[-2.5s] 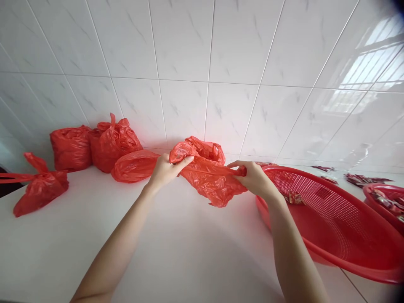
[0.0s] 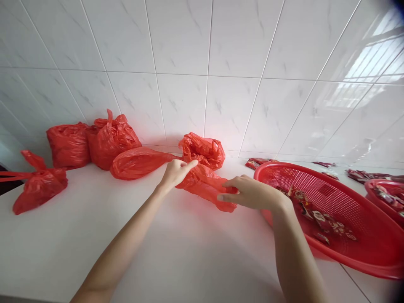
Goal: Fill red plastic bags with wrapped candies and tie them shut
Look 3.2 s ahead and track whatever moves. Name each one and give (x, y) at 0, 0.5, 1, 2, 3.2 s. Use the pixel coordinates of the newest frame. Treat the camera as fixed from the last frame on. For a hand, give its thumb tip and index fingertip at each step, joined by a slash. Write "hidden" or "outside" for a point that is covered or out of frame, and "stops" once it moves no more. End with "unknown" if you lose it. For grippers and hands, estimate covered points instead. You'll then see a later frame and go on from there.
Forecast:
empty red plastic bag: (208, 186) (210, 185) (204, 192) (209, 201) (202, 199)
left hand: (196, 164)/(181, 173) (189, 192)/(202, 173) (181, 197)/(193, 182) (197, 197)/(198, 202) (191, 204)/(193, 201)
right hand: (218, 189)/(237, 201) (237, 184)/(226, 167) (224, 203)/(221, 200) (221, 211)/(220, 207) (221, 202)/(212, 193)

